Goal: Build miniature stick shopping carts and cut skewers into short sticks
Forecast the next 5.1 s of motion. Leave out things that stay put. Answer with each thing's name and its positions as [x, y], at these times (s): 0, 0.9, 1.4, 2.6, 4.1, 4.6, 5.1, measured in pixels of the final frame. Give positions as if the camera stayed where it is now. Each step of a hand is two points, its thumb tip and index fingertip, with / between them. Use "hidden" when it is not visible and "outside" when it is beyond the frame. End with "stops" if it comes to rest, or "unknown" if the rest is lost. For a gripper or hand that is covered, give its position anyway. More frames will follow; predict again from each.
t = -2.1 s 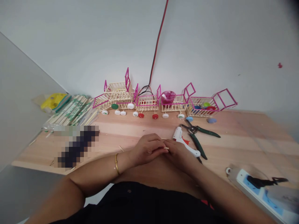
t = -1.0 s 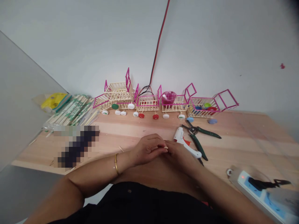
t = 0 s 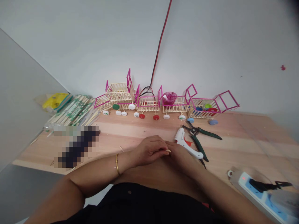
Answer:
pair of short wooden sticks: [168, 151] [167, 147] [167, 147] [167, 147] [157, 141] stops
left hand: [169, 154]/[169, 153] [168, 151]/[168, 151] [168, 151]/[171, 150] [167, 150]/[170, 151] [161, 133]/[158, 136] [162, 136]/[160, 140] [162, 136]/[160, 141]

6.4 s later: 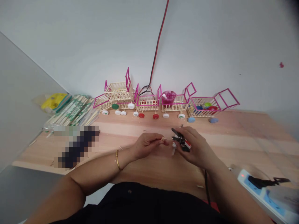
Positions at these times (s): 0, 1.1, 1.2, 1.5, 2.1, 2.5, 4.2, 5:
green-handled cutting pliers: [183, 142] [176, 150] [176, 150] [175, 150] [173, 146] [173, 147] [199, 128] [189, 138]
pair of short wooden sticks: [163, 140] [162, 147] [162, 147] [162, 147] [160, 142] [161, 144] [153, 136] [152, 128]
left hand: [163, 142]/[167, 143] [165, 150]/[167, 154] [164, 150]/[165, 155] [163, 150]/[165, 153] [163, 145]/[159, 152] [164, 147]/[168, 148] [157, 131]/[159, 129] [154, 128]/[155, 127]
right hand: [178, 143]/[173, 130] [176, 154]/[167, 142] [176, 154]/[167, 142] [175, 153]/[167, 142] [175, 150]/[169, 142] [173, 150]/[167, 141] [192, 127]/[195, 120] [181, 135]/[183, 124]

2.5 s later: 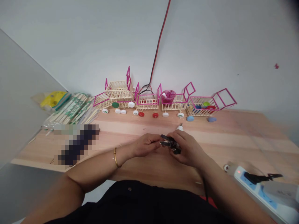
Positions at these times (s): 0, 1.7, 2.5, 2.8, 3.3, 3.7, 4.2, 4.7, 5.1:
green-handled cutting pliers: [172, 144] [199, 126] [188, 136] [188, 139] [177, 147] [177, 145] [177, 142] [175, 147] [173, 149]
pair of short wooden sticks: [161, 142] [153, 134] [152, 127] [154, 127] [154, 126] [155, 125] stops
left hand: [164, 144]/[168, 146] [157, 129]/[159, 127] [154, 126]/[155, 125] [156, 127]/[157, 129] stops
right hand: [172, 148]/[166, 139] [191, 125]/[194, 119] [180, 133]/[182, 122] [179, 138]/[181, 126] [167, 152]/[164, 135] unknown

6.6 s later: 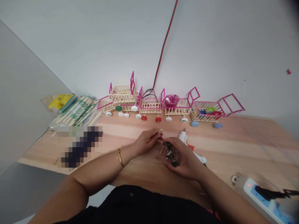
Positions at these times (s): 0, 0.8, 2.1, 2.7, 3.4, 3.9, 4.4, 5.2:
green-handled cutting pliers: [171, 155] [179, 152] [181, 151] [182, 150] [178, 151] [175, 152] [173, 154] [177, 152]
left hand: [161, 135]/[163, 137] [161, 135]/[162, 137] [161, 136]/[162, 138] [159, 132]/[159, 133] [158, 133]/[160, 132] [160, 134]/[160, 133] [164, 139]/[165, 138] [157, 129]/[163, 128]
right hand: [165, 160]/[162, 142] [169, 157]/[170, 145] [171, 155]/[174, 141] [171, 154]/[175, 140] [169, 155]/[172, 142] [167, 157]/[169, 143] [167, 158]/[167, 144] [169, 156]/[172, 142]

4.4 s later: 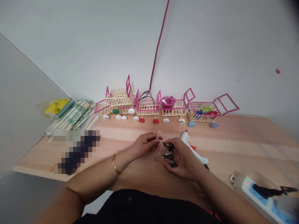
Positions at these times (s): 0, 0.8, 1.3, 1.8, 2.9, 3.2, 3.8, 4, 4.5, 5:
green-handled cutting pliers: [171, 156] [175, 154] [174, 154] [173, 154] [172, 154] [172, 154] [172, 154] [173, 153] [160, 160] [160, 161]
pair of short wooden sticks: [158, 136] [157, 130] [156, 120] [149, 117] [150, 114] [150, 114] [150, 114] [152, 115] [158, 126] [164, 136]
left hand: [161, 141]/[163, 140] [154, 131]/[161, 130] [156, 123]/[161, 119] [151, 120]/[155, 116] [149, 116]/[152, 112] [149, 116]/[152, 113] [151, 116]/[153, 115] [153, 117]/[154, 116] [158, 128]/[159, 130] [168, 139]/[164, 140]
right hand: [165, 160]/[165, 146] [167, 158]/[169, 143] [168, 157]/[168, 142] [169, 156]/[169, 142] [169, 157]/[167, 143] [168, 157]/[167, 143] [168, 157]/[167, 143] [168, 157]/[167, 142] [161, 175]/[156, 154] [166, 141]/[165, 143]

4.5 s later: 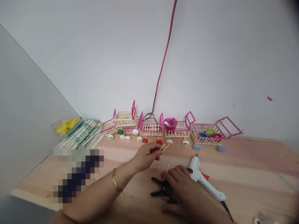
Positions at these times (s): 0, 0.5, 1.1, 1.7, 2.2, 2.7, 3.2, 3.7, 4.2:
green-handled cutting pliers: [165, 189] [166, 191] [166, 191] [166, 191] [166, 191] [166, 191] [166, 192] [167, 191] [196, 154]
pair of short wooden sticks: [162, 149] [168, 160] [159, 148] [158, 146] [157, 146] [160, 149] [155, 150] stops
short wooden stick: hidden [176, 164] [181, 136] [181, 132] [179, 134] [165, 149] hidden hidden hidden
left hand: [162, 152]/[163, 153] [173, 165]/[169, 165] [160, 151]/[162, 153] [160, 148]/[160, 152] [159, 148]/[160, 151] [161, 151]/[165, 151] [158, 148]/[158, 148] [158, 151]/[159, 151] [160, 153]/[161, 152]
right hand: [167, 211]/[161, 182] [171, 166]/[170, 169] [180, 134]/[182, 140] [178, 130]/[181, 137] [178, 130]/[182, 137] [162, 151]/[166, 155] [173, 199]/[168, 172] [178, 205]/[166, 179] [211, 157]/[181, 147]

